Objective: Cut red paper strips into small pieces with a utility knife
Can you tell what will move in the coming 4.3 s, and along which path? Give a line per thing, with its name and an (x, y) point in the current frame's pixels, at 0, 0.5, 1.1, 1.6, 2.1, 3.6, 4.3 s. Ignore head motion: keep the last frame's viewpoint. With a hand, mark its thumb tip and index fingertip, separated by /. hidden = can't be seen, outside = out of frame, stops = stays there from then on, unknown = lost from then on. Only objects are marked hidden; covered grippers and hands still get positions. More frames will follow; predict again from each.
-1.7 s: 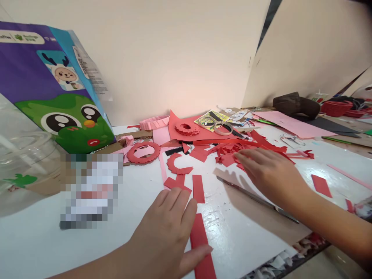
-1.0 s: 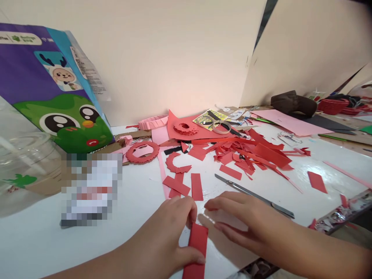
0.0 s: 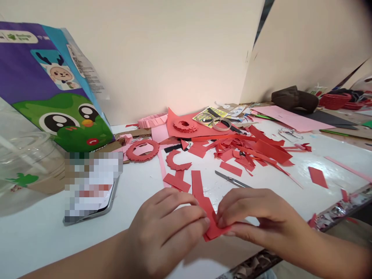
metal utility knife: (238, 183) (238, 183) (238, 183) (238, 183) (253, 194) (223, 210) (232, 210)
red paper strip: (213, 222) (213, 224) (207, 217) (209, 234) (206, 241) (210, 237) (215, 256)
left hand: (197, 228)/(211, 230) (196, 236)/(202, 240) (202, 225)/(209, 230) (198, 228)/(208, 237) (194, 210)/(204, 209) (205, 247)/(211, 241) (204, 238)/(211, 235)
right hand: (223, 232)/(221, 239) (214, 213)/(219, 221) (230, 226)/(221, 225) (230, 247)/(227, 248) (262, 199)/(254, 197) (232, 223)/(206, 209) (255, 210)/(234, 204)

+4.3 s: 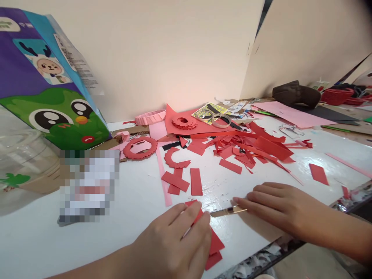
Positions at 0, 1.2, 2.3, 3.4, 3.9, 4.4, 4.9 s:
metal utility knife: (231, 210) (223, 213) (258, 199) (237, 195) (233, 225) (226, 219) (222, 214)
red paper strip: (213, 257) (207, 242) (220, 221) (206, 198) (210, 246) (203, 223) (206, 230)
small red paper rectangle: (212, 239) (211, 181) (214, 182) stops
left hand: (203, 239)/(210, 235) (209, 239)/(203, 211) (199, 242)/(215, 235) (194, 190)/(189, 205) (190, 208)/(195, 216) (204, 241)/(208, 247) (211, 257)/(216, 255)
right hand: (255, 209)/(233, 202) (220, 200)/(217, 200) (262, 200)/(253, 200) (218, 204)/(229, 210) (242, 224)/(220, 220) (241, 231)/(216, 227) (238, 232)/(214, 217)

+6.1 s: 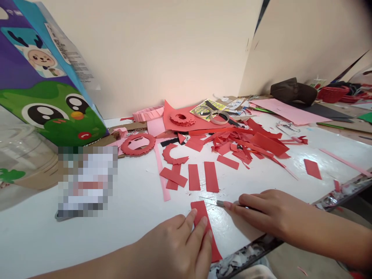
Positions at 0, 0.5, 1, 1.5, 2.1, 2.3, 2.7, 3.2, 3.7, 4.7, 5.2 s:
metal utility knife: (244, 207) (246, 171) (263, 183) (263, 183) (263, 183) (263, 183) hidden hidden hidden hidden hidden
red paper strip: (212, 236) (202, 238) (196, 211) (203, 215) stops
red paper piece: hidden (196, 203) (183, 178) (177, 171) (184, 185) (184, 179) (188, 179) (188, 178) (191, 181) (189, 186) (190, 188)
left hand: (207, 253)/(213, 238) (191, 205)/(202, 206) (176, 173)/(171, 178) (172, 167)/(164, 175) (183, 184)/(173, 191) (177, 179)/(168, 187) (183, 180)/(174, 191) (189, 185)/(174, 193) (194, 201)/(187, 197) (191, 180)/(185, 185) (191, 181)/(185, 188)
right hand: (248, 212)/(224, 206) (260, 177)/(244, 171) (230, 272)/(212, 239) (185, 162)/(192, 157) (191, 193)/(196, 191) (189, 178)/(198, 176) (193, 183)/(203, 180) (196, 181)/(203, 178) (198, 183)/(199, 180) (190, 189)/(198, 178) (190, 176)/(196, 180)

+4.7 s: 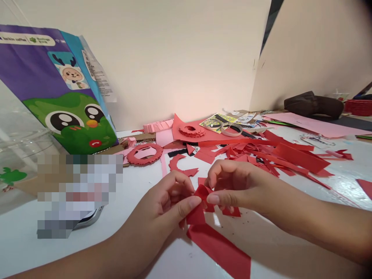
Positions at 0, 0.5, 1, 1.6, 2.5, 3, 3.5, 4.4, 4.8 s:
left hand: (203, 193)/(194, 200) (203, 195)/(194, 203) (200, 191)/(207, 201) (200, 198)/(198, 220) (201, 196)/(199, 216) (202, 199)/(193, 222) (203, 199)/(197, 218) stops
right hand: (201, 205)/(212, 192) (202, 187)/(210, 193) (203, 195)/(199, 192) (205, 197)/(206, 202) (202, 204)/(205, 201) (203, 206)/(209, 212) (206, 210)/(214, 211) (202, 207)/(210, 209) (201, 208)/(210, 211)

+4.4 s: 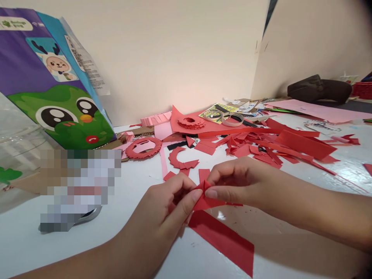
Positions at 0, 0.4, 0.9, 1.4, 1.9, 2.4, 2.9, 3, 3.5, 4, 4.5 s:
red paper piece: (205, 197) (206, 197) (206, 199) (206, 198) (205, 200) (203, 211) (208, 212) (206, 205) (206, 204) (204, 205) (207, 213)
left hand: (200, 188)/(195, 210) (204, 191)/(198, 210) (202, 192)/(198, 213) (205, 194)/(200, 210) (209, 201)/(200, 218) (206, 211)/(197, 227) (215, 212)/(207, 229) (212, 205)/(200, 223) (212, 205)/(200, 222) (200, 187)/(200, 214) (206, 194)/(198, 217)
right hand: (201, 198)/(210, 200) (200, 199)/(210, 202) (201, 206)/(213, 203) (203, 199)/(213, 201) (202, 196)/(212, 205) (203, 203)/(208, 207) (202, 187)/(221, 209) (203, 174)/(221, 203) (201, 185)/(209, 203) (202, 192)/(209, 205) (200, 199)/(209, 206)

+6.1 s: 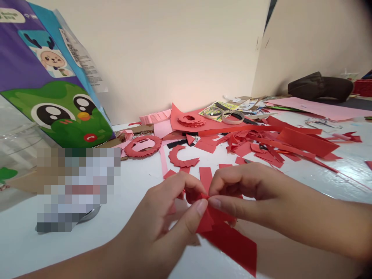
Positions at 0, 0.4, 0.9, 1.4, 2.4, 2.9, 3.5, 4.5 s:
red paper piece: (210, 216) (207, 218) (205, 201) (207, 196) (211, 206) (222, 229) (206, 210) (202, 189)
left hand: (210, 195)/(210, 204) (206, 196)/(199, 213) (206, 192)/(198, 217) (203, 186)/(193, 218) (205, 191)/(196, 226) (215, 213)/(202, 259) (195, 185)/(191, 222) (203, 184)/(205, 190)
right hand: (206, 199)/(214, 215) (202, 205)/(213, 220) (204, 189)/(213, 205) (205, 186)/(226, 206) (204, 196)/(215, 213) (210, 196)/(246, 224) (203, 212)/(213, 215) (229, 195)/(210, 181)

